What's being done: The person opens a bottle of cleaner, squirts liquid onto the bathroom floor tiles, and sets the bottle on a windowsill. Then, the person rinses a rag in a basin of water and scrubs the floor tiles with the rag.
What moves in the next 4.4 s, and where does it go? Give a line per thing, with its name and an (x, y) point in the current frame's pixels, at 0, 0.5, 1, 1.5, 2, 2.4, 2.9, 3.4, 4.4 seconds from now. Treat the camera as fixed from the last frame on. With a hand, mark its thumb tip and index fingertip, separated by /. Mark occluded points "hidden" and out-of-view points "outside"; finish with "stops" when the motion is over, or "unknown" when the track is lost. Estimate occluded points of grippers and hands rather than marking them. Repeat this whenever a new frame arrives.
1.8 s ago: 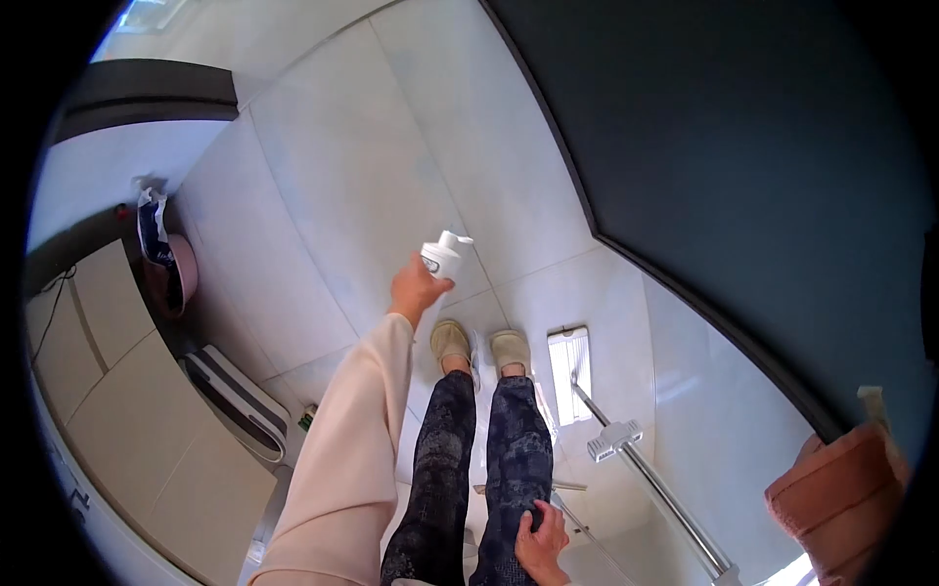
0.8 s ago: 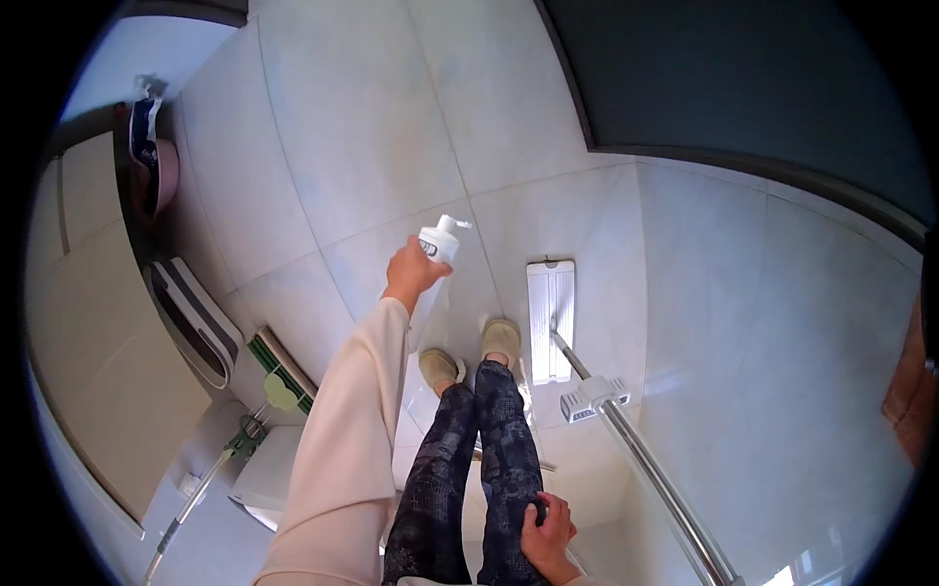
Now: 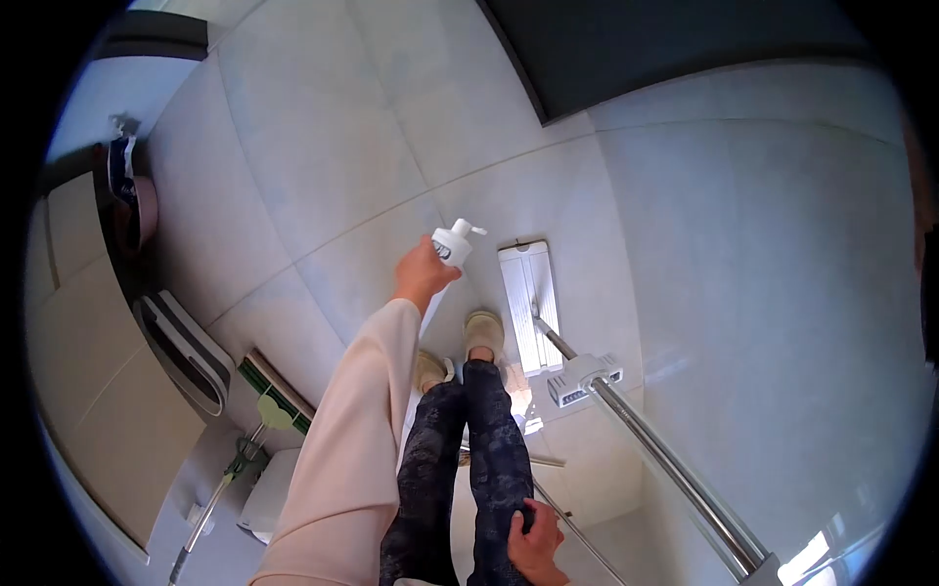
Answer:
white cleaner bottle: (449, 252) (520, 221) (399, 280) (382, 342) (410, 423) (444, 416) (459, 409) (452, 410) (407, 385)
white flat mop with steel handle: (599, 387) (599, 387) (599, 387) (597, 390) (596, 397) (632, 420) (656, 419) (662, 422) (663, 409)
left hand: (455, 274)/(431, 248) (525, 241)/(503, 211) (401, 305)/(379, 279) (393, 369)/(364, 341) (411, 444)/(389, 418) (441, 433)/(428, 411) (460, 426)/(443, 406) (453, 427)/(436, 407) (413, 409)/(389, 381)
right hand: (517, 517)/(528, 502) (532, 515)/(541, 502) (562, 519)/(574, 509) (695, 562)/(717, 539) outside/(696, 570) outside/(696, 578) (704, 558)/(712, 545) (710, 551)/(713, 539) (726, 549)/(710, 542)

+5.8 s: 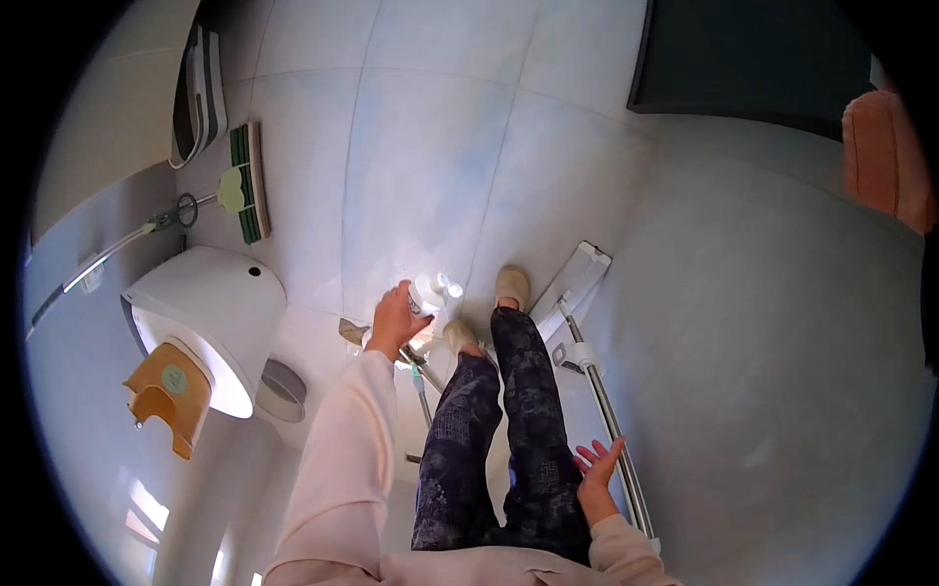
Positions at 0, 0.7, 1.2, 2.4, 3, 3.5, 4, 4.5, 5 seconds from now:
white cleaner bottle: (425, 297) (442, 332) (374, 381) (320, 414) (303, 402) (252, 408) (184, 396) (181, 395) (193, 404)
left hand: (430, 317)/(410, 284) (450, 347)/(429, 330) (386, 390)/(362, 379) (319, 409)/(312, 410) (307, 405)/(300, 403) (256, 413)/(251, 408) (185, 397)/(185, 396) (178, 394)/(183, 395) (191, 404)/(195, 404)
right hand: (623, 437)/(605, 439) (579, 444)/(571, 440) (541, 468)/(540, 465) (449, 480)/(468, 480) (426, 486)/(444, 485) (307, 482)/(324, 478) (115, 380)/(105, 361) (86, 364)/(79, 337) (88, 377)/(92, 381)

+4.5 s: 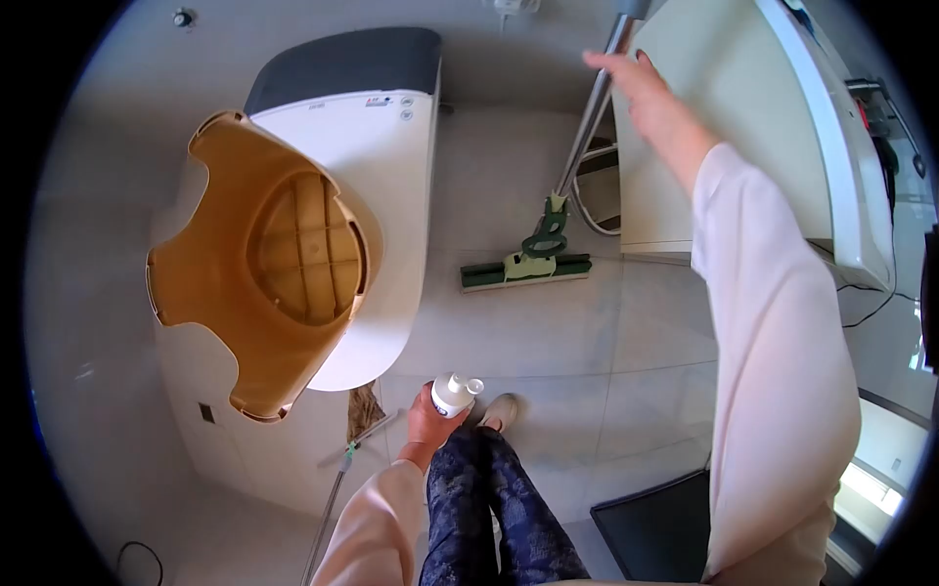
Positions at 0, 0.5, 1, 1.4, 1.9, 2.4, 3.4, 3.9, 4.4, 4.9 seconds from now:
white cleaner bottle: (450, 396) (421, 397) (487, 350) (513, 333) (535, 332) (563, 330) (616, 328) (669, 320) (650, 321) (694, 321)
green sponge mop: (575, 158) (649, 312) (686, 444) (674, 475) stops
left hand: (467, 409)/(438, 384) (435, 411)/(409, 385) (504, 359)/(475, 336) (530, 316)/(501, 304) (552, 314)/(521, 302) (583, 313)/(553, 297) (635, 315)/(610, 295) (685, 310)/(667, 289) (664, 312)/(647, 291) (709, 313)/(697, 292)
right hand: (583, 47)/(632, 53) (676, 293)/(661, 319) (783, 468)/(768, 476) (750, 509)/(744, 506) (741, 515)/(734, 511) (744, 522)/(739, 516) (763, 507)/(756, 503) (767, 498)/(761, 496) (770, 498)/(763, 497) (765, 504)/(760, 502)

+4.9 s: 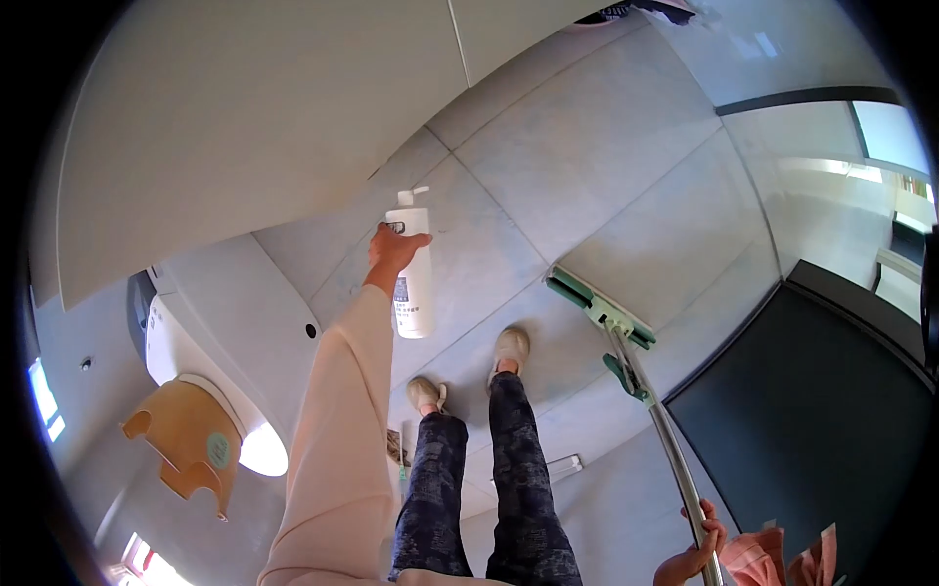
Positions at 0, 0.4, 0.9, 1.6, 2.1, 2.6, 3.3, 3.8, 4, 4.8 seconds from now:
white cleaner bottle: (412, 271) (442, 265) (490, 204) (464, 217) (427, 240) (398, 261) (467, 236) (463, 222) (468, 235) (471, 241)
green sponge mop: (654, 406) (681, 384) (656, 356) (647, 356) (656, 359) (651, 360) (650, 358) stops
left hand: (428, 239)/(393, 229) (459, 240)/(435, 231) (503, 188)/(482, 175) (467, 192)/(438, 179) (420, 220)/(405, 216) (382, 245)/(363, 237) (473, 218)/(457, 206) (471, 200)/(457, 195) (480, 213)/(466, 205) (484, 223)/(474, 211)
right hand: (712, 531)/(702, 524) (731, 506)/(721, 501) (694, 416)/(685, 406) (690, 411)/(687, 400) (699, 399)/(699, 398) (697, 407)/(693, 406) (697, 417)/(691, 404) stops

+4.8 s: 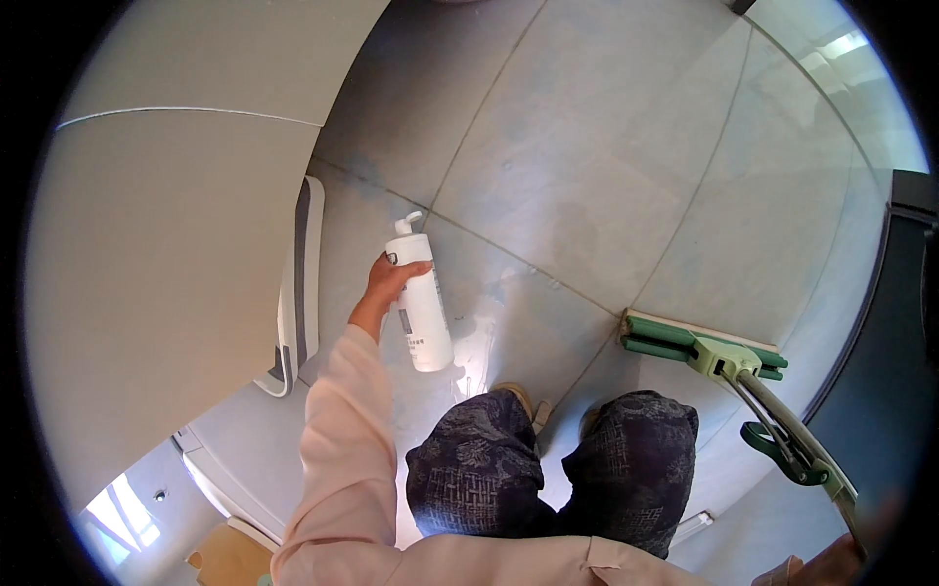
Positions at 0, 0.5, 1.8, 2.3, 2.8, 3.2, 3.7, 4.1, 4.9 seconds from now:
white cleaner bottle: (420, 302) (430, 311) (412, 343) hidden hidden hidden hidden hidden hidden
green sponge mop: (801, 439) (789, 446) (857, 512) hidden hidden hidden hidden hidden hidden
left hand: (427, 265)/(415, 253) (441, 281)/(428, 262) (442, 373)/(395, 307) unknown

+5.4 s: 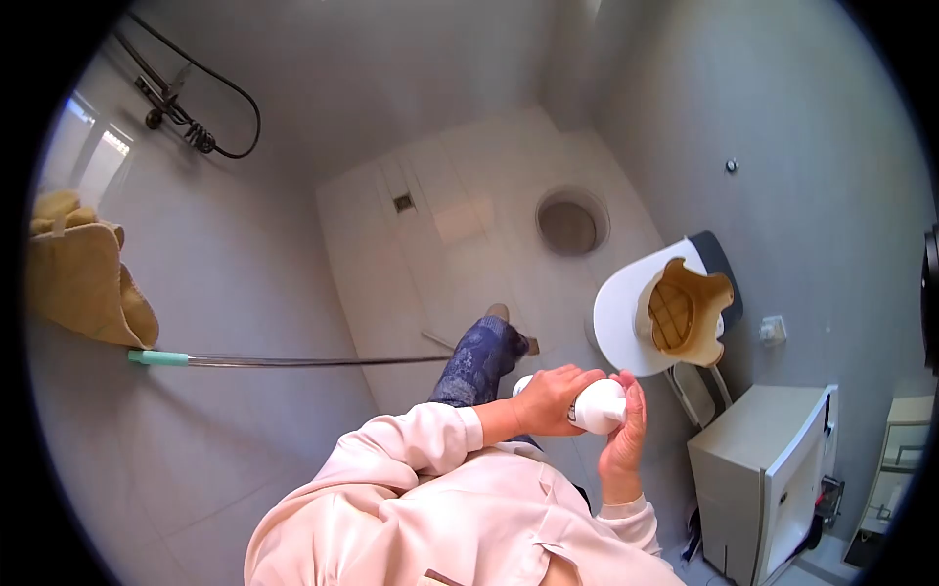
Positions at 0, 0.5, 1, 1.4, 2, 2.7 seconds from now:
white cleaner bottle: (584, 403) (551, 281) (485, 116) (469, 48) outside outside
left hand: (589, 421)/(602, 378) (555, 296)/(555, 247) (495, 123)/(480, 85) (488, 42)/(466, 15) outside outside
right hand: (636, 390)/(626, 374) (583, 241)/(572, 242) (618, 267)/(618, 270) (625, 268)/(625, 270) (549, 364)/(548, 363) (451, 331)/(456, 336)

